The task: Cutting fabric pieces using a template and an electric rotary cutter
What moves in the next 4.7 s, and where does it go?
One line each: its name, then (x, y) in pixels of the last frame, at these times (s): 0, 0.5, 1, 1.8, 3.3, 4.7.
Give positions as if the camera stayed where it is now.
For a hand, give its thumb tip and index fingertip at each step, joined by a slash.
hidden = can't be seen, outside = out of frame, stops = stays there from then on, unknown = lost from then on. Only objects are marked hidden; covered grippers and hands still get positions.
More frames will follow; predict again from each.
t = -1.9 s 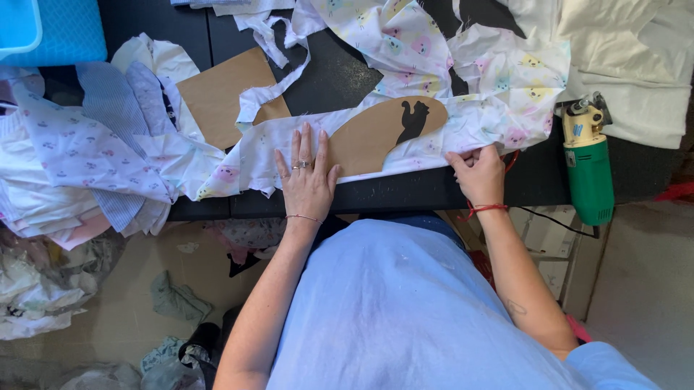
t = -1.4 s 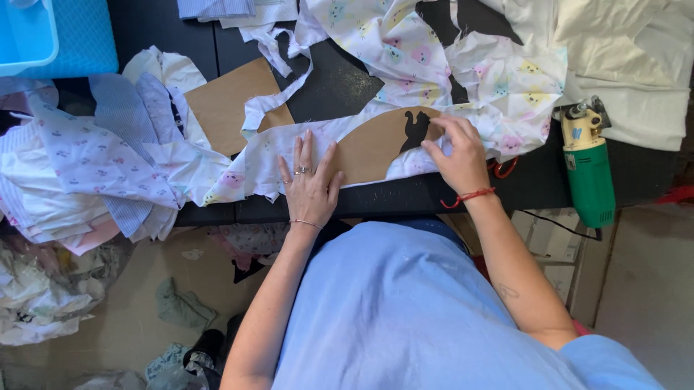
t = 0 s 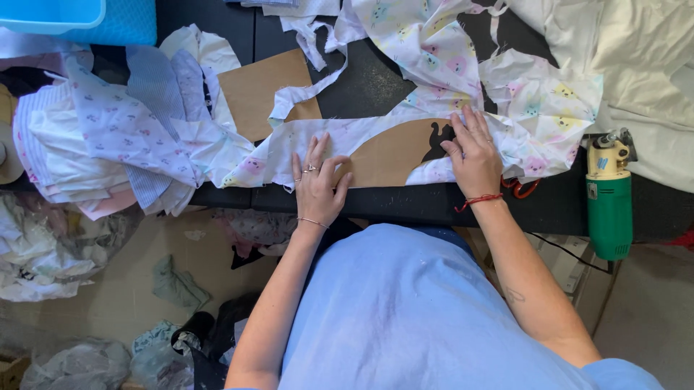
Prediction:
white fabric with pastel animal print: (434, 104) (432, 104) (440, 102) (447, 95) (446, 103) (433, 100)
left hand: (351, 174)/(346, 160) (352, 178)/(343, 166) (389, 181)/(397, 170) (398, 179)/(411, 163) (405, 183)/(413, 160) (379, 169)/(391, 155)
right hand: (441, 140)/(452, 114) (438, 138)/(449, 112) (423, 147)/(448, 111) (447, 151)/(457, 130) (471, 132)/(471, 122) (391, 158)/(396, 139)

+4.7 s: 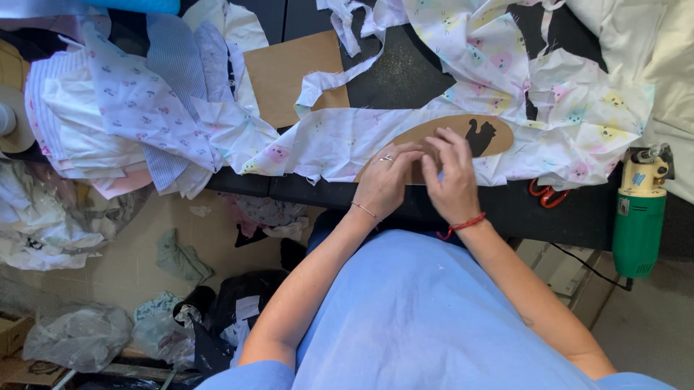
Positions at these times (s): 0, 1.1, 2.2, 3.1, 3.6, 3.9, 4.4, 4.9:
white fabric with pastel animal print: (477, 100) (447, 78) (492, 99) (514, 106) (487, 104) stops
blue and white pen: hidden hidden hidden (638, 73) (610, 75) outside (401, 148) (416, 129)
left hand: (407, 166)/(422, 154) (344, 192)/(339, 197) (440, 165)/(455, 157) (473, 150)/(512, 146) (471, 160)/(492, 146) (435, 187)/(449, 159) (422, 192)/(431, 182) (422, 192)/(439, 169)
right hand: (424, 158)/(431, 138) (381, 178)/(407, 143) (456, 163)/(458, 130) (577, 191)/(587, 161) (591, 85)/(601, 100) outside (380, 162)/(380, 152) (396, 144)/(398, 135)

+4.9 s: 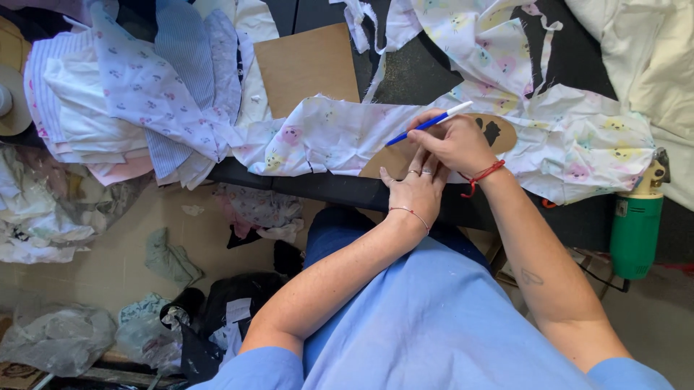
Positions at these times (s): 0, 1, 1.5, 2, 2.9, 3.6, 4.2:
curved brown cardboard template with black cat print: (439, 144) (439, 144) (439, 144) (439, 144) (483, 90) (388, 19) (388, 19)
blue and white pen: (428, 124) (558, 139) (534, 182) (469, 205) (573, 215) stops
green electric rotary cutter: (638, 217) (638, 217) (638, 217) (638, 217) (636, 202) (569, 269) (433, 257)
left hand: (431, 187)/(447, 166) (463, 141)/(491, 130) (486, 143)/(498, 144) (485, 141)/(502, 146) (454, 105)/(480, 92) (466, 146)/(499, 135) (429, 170)/(453, 132)
right hand: (408, 137)/(409, 129) (540, 133)/(544, 130) (523, 169)/(531, 165) (463, 189)/(465, 185) (621, 225)/(678, 210) (580, 278)/(565, 249) (412, 250)/(441, 246)

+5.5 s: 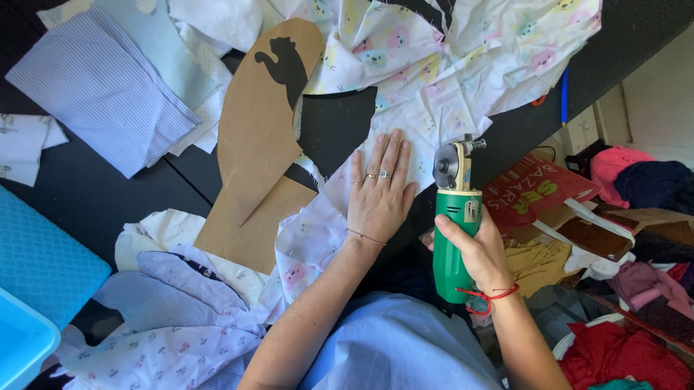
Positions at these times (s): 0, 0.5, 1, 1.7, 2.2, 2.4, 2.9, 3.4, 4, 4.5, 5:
green electric rotary cutter: (457, 217) (455, 196) (469, 176) (528, 146) (544, 126) (552, 118) (557, 98) (532, 64) (493, 50) (459, 58) (436, 76)
left hand: (415, 183)/(409, 141) (415, 183)/(408, 141) (414, 183)/(408, 140) (419, 184)/(415, 143) (461, 140)/(464, 111) (464, 137)/(465, 108) (469, 137)/(469, 108) (470, 139)/(464, 112) (464, 140)/(460, 118) (459, 143)/(458, 126) (456, 145)/(456, 129)
right hand: (421, 219)/(439, 213) (438, 191)/(447, 196) (455, 162)/(460, 169) (482, 156)/(493, 142) (514, 140)/(520, 120) (521, 134)/(524, 111) (531, 126)/(521, 82) (534, 94)/(507, 55) (519, 75)/(479, 46) (497, 66)/(455, 51) (474, 79)/(422, 67)

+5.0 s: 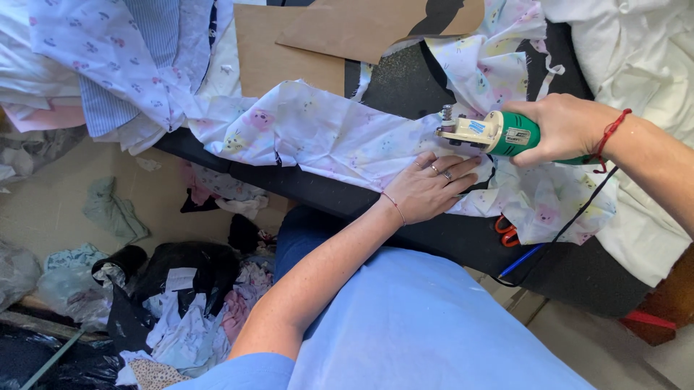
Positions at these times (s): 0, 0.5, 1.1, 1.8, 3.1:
green electric rotary cutter: (505, 133) (472, 122) (429, 122) (388, 135) (607, 203)
left hand: (458, 190)/(474, 176) (457, 190)/(470, 177) (456, 196)/(470, 177) (455, 198)/(471, 177) (451, 181)/(460, 172)
right hand: (519, 163)/(500, 125) (493, 151)/(481, 118) (456, 141)/(438, 112) (418, 150)/(396, 123) (564, 228)/(613, 212)

